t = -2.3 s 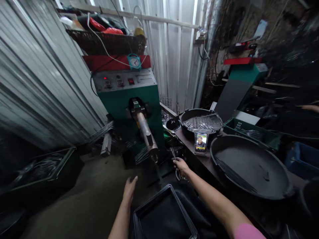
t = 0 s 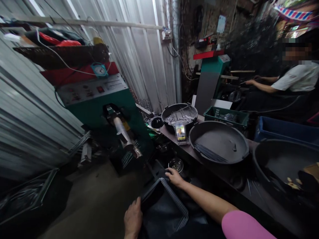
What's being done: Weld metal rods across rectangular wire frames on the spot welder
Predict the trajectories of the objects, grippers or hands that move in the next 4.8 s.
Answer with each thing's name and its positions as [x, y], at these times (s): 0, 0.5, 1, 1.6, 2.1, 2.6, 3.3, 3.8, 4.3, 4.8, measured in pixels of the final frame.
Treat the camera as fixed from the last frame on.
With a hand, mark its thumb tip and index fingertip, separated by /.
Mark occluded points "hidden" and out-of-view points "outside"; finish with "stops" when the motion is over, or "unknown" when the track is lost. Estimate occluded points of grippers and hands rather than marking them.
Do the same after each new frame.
bunch of thin metal rods: [162, 167] [157, 160] [142, 133] [147, 141] [151, 148] [168, 170] [169, 174] [172, 173] [172, 160] [172, 167]
stack of rectangular wire frames: [163, 209] [162, 207] [158, 205] [156, 196] [158, 199] [161, 212] [161, 222] [160, 215] stops
left hand: [135, 210]/[140, 199] [135, 209]/[140, 200] [134, 207]/[140, 196] [134, 208]/[139, 195] [131, 209]/[138, 197] [138, 207]/[139, 196] [142, 200]/[145, 195] [134, 205]/[129, 201] [127, 214]/[130, 211] [127, 213]/[129, 210]
right hand: [166, 173]/[163, 171] [163, 164]/[160, 162] [145, 140]/[144, 141] [137, 134]/[137, 131] [157, 151]/[156, 152] [170, 176]/[171, 176] [170, 177]/[169, 176] [170, 174]/[170, 174] [172, 167]/[171, 167] [172, 177]/[170, 175]

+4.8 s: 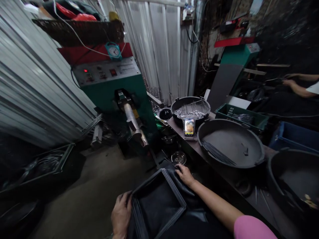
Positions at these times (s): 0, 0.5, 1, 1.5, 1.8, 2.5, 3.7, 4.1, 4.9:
bunch of thin metal rods: [177, 161] [176, 159] [165, 172] [148, 176] [147, 176] [146, 177] [153, 171] [147, 174] [150, 143]
stack of rectangular wire frames: [159, 204] [157, 201] [156, 197] stops
rectangular wire frame: hidden hidden [151, 190] [157, 172] [157, 171] [161, 167] [162, 160] [153, 151] [146, 132]
right hand: [176, 171]/[174, 169] [179, 167]/[176, 165] [167, 188]/[161, 173] [160, 200]/[148, 189] [159, 200]/[149, 188] [160, 196]/[150, 186] [157, 188]/[150, 180] [155, 175]/[151, 166] [153, 143]/[155, 142]

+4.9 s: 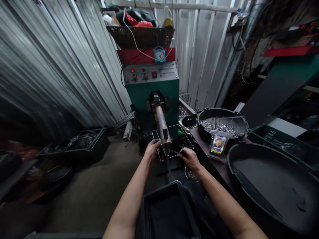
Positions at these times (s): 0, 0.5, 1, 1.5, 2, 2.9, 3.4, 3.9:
bunch of thin metal rods: [174, 154] [176, 151] [201, 169] [203, 176] [197, 170] [170, 191] [173, 184] [173, 185]
rectangular wire frame: [172, 141] [172, 140] [168, 144] [166, 183] [163, 193] [170, 188] [172, 183] [172, 184]
left hand: [162, 141]/[160, 141] [163, 139]/[161, 139] [161, 142]/[158, 142] [155, 172]/[153, 169] [150, 183]/[149, 178] [154, 180]/[155, 178] [157, 174]/[157, 173] [158, 174]/[157, 172]
right hand: [178, 155]/[180, 155] [178, 151]/[180, 151] [198, 174]/[196, 173] [203, 173]/[200, 171] [198, 181]/[195, 176] [179, 224]/[167, 205] [180, 215]/[170, 199] [180, 213]/[171, 197]

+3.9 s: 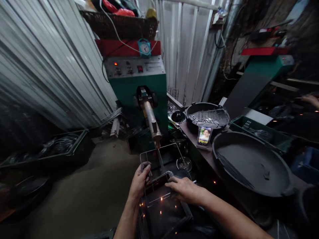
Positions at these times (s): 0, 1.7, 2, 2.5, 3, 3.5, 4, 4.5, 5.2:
bunch of thin metal rods: [165, 174] [193, 160] [191, 160] [186, 170] [174, 176] [165, 182] [167, 175] [167, 172] [166, 158]
rectangular wire frame: [164, 173] [151, 155] [151, 179] [146, 186] [151, 185] [149, 187] [153, 183] [152, 180] [147, 172]
left hand: [150, 165]/[150, 164] [142, 151]/[139, 152] [140, 173]/[139, 173] [132, 183]/[130, 180] [135, 179]/[135, 178] [133, 180]/[133, 179] [136, 176]/[137, 176] [136, 173]/[136, 173] [135, 166]/[134, 165]
right hand: [173, 196]/[164, 184] [190, 164]/[187, 163] [190, 163]/[187, 160] [185, 173]/[183, 168] [180, 197]/[173, 179] [174, 206]/[165, 194] [175, 203]/[168, 192] [175, 198]/[168, 188] [172, 190]/[165, 174]

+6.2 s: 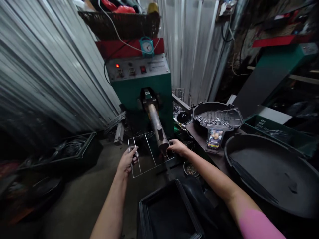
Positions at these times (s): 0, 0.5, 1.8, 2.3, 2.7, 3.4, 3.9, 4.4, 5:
bunch of thin metal rods: hidden hidden [196, 176] [195, 190] hidden hidden hidden hidden [170, 197]
stack of rectangular wire frames: [167, 214] [167, 214] [167, 214] [170, 215] [173, 226] [171, 218] stops
rectangular wire frame: hidden hidden hidden hidden hidden hidden hidden [164, 228] [185, 191]
left hand: [138, 148]/[137, 148] [137, 145]/[135, 146] [150, 169]/[149, 169] [161, 199]/[164, 184] [165, 202]/[170, 192] [143, 211]/[147, 207] [145, 212]/[146, 206] [138, 211]/[141, 209] [158, 167]/[158, 171]
right hand: [164, 149]/[166, 148] [161, 145]/[164, 146] [195, 176]/[193, 174] [193, 193]/[188, 190] [197, 204]/[191, 196] [194, 202]/[189, 196] [197, 199]/[193, 188] [199, 213]/[194, 197] outside/[168, 214]

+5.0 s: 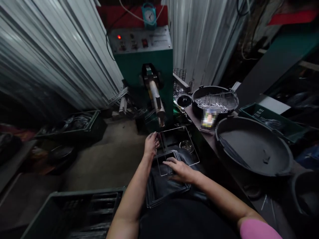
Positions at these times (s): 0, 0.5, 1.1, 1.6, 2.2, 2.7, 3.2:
bunch of thin metal rods: [164, 153] [164, 153] [165, 151] [165, 145] [164, 138] [167, 128] [166, 124]
rectangular wire frame: [176, 150] [179, 150] [181, 146] [181, 142] [174, 131] [168, 115] [165, 114]
left hand: [156, 132]/[156, 136] [161, 134]/[161, 136] [166, 138]/[165, 137] [165, 133]/[164, 134] [162, 127]/[162, 130] [158, 114]/[156, 116] [156, 111]/[155, 115]
right hand: [169, 179]/[162, 162] [169, 178]/[163, 163] [171, 172]/[164, 158] [171, 166]/[164, 153] [169, 154]/[165, 137] [169, 127]/[169, 126] [167, 123]/[168, 122]

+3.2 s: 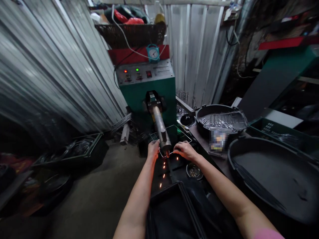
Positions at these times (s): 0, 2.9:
bunch of thin metal rods: [172, 153] [256, 160]
right hand: [173, 152]/[174, 150] [260, 169]/[259, 168]

